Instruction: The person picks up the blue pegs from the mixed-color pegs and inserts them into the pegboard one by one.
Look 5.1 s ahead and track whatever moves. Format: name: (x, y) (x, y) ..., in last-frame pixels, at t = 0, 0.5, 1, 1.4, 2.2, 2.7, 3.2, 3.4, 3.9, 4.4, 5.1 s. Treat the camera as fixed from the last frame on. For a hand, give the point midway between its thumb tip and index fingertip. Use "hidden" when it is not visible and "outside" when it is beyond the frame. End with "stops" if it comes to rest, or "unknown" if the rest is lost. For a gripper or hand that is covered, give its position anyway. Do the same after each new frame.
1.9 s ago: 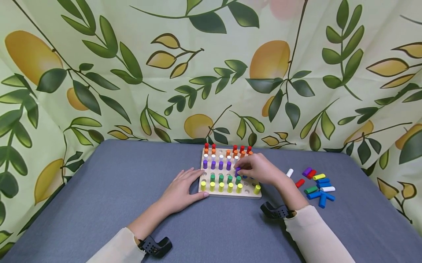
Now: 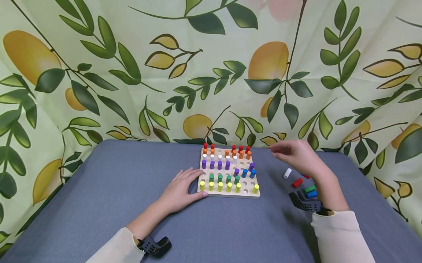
purple peg: (305, 172) (305, 172) (305, 172) (303, 171) (301, 169) (287, 160) (275, 159) (271, 161) (264, 161) (248, 162) (229, 166)
right hand: (275, 154) (292, 156) (302, 162) (304, 169) (301, 171) (287, 161) (275, 158) (272, 159) (265, 157) (249, 158) (231, 164)

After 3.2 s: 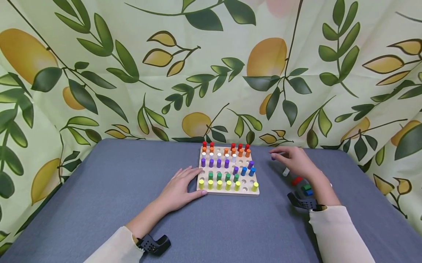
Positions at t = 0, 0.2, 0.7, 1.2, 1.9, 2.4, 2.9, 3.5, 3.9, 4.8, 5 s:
purple peg: (274, 157) (270, 159) (263, 159) (247, 159) (228, 164) (227, 167) stops
right hand: (274, 155) (271, 157) (264, 155) (248, 156) (230, 162) (227, 165) (225, 168) (227, 169) (226, 171) (232, 165) (241, 160)

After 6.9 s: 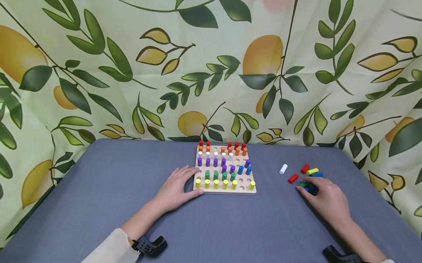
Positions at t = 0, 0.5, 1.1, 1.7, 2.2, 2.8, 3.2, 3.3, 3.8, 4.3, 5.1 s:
green peg: (304, 184) (303, 184) (306, 184) (299, 186) (299, 186) (286, 167) (258, 150) (249, 146) (225, 139) (218, 148) (216, 161)
right hand: (306, 186) (304, 185) (305, 181) (302, 185) (301, 185) (289, 165) (263, 146) (255, 143) (228, 136) (220, 145) (217, 159)

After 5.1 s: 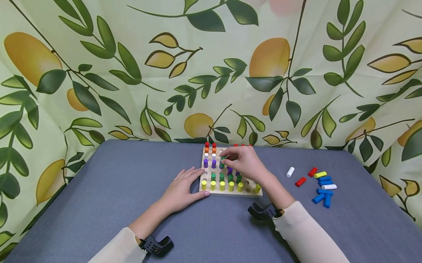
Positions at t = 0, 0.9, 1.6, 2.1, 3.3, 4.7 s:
right hand: (223, 161) (221, 170) (221, 173) (229, 165) (285, 156) (322, 176)

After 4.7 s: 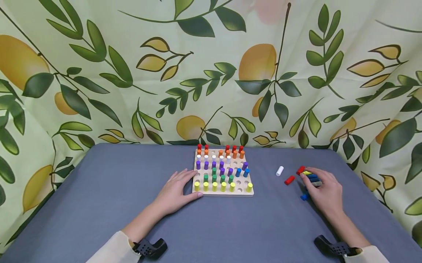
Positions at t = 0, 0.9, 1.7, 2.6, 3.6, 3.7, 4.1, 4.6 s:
blue peg: (312, 176) (312, 176) (312, 176) (312, 176) (306, 176) stops

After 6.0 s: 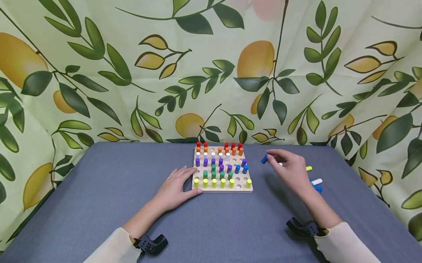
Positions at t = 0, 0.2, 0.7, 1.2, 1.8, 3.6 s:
purple peg: (229, 169) (229, 169) (229, 169) hidden hidden (237, 180)
blue peg: (264, 159) (245, 161) (228, 162) (226, 166) (225, 165) (229, 170)
right hand: (271, 155) (252, 155) (231, 160) (228, 165) (228, 164) (231, 171)

